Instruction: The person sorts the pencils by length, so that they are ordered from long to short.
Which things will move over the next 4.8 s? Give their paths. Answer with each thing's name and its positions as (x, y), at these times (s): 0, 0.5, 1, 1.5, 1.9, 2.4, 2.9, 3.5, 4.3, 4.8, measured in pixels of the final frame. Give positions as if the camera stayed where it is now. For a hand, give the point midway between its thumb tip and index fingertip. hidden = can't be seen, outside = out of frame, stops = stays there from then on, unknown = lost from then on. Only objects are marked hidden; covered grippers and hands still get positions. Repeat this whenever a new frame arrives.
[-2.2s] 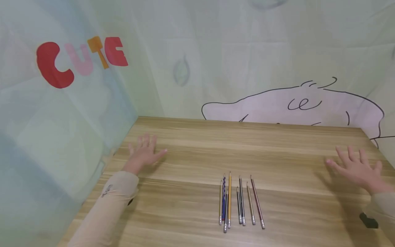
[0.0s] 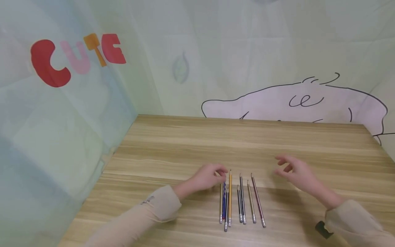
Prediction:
left hand: (219, 174) (225, 179) (224, 179) (225, 181) (225, 181) stops
right hand: (266, 163) (256, 175) (250, 182) (247, 186) stops

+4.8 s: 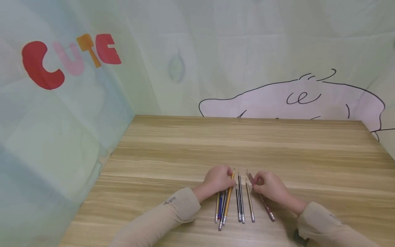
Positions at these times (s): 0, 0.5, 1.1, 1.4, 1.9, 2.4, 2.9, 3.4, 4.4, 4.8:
long yellow pencil: (230, 196) (231, 188) (230, 166) (230, 163) (229, 161) (228, 159) (223, 157) (216, 154) (214, 151) (213, 152)
red striped pencil: (260, 196) (257, 187) (249, 171) (246, 166) (240, 160) (238, 160) (233, 158) (226, 154) (221, 149) (221, 150)
left hand: (225, 178) (226, 168) (222, 150) (222, 146) (221, 144) (220, 143) (215, 140) (208, 138) stops
right hand: (245, 185) (243, 176) (239, 162) (236, 158) (232, 153) (229, 153) (224, 149) (218, 145) (214, 142) (213, 142)

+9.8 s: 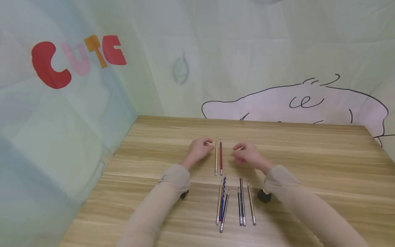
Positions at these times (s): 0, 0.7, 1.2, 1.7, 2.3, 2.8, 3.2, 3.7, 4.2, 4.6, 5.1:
left hand: (206, 144) (210, 152) (213, 161) (215, 172) (218, 180) (219, 182) (219, 184) (218, 185) (218, 184) (220, 183) (221, 184)
right hand: (226, 151) (242, 156) (245, 164) (244, 172) (238, 182) (234, 186) stops

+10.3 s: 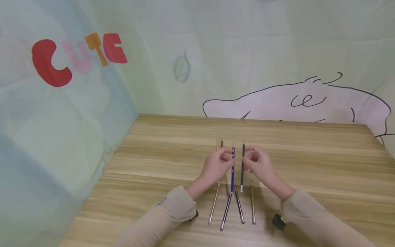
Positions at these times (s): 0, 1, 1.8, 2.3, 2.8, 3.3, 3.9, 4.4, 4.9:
blue patterned pencil: (233, 167) (233, 165) (232, 163) (232, 162) (233, 162) (232, 162) (227, 160) (220, 159) (219, 158)
long black pencil: (243, 166) (241, 163) (241, 163) (239, 162) (240, 161) (238, 161) (236, 158) (232, 156) (228, 154)
left hand: (227, 155) (227, 154) (225, 152) (225, 151) (226, 152) (225, 151) (221, 149) (214, 149) (212, 148)
right hand: (235, 154) (233, 152) (233, 151) (232, 150) (232, 150) (230, 149) (228, 146) (225, 144) (221, 144)

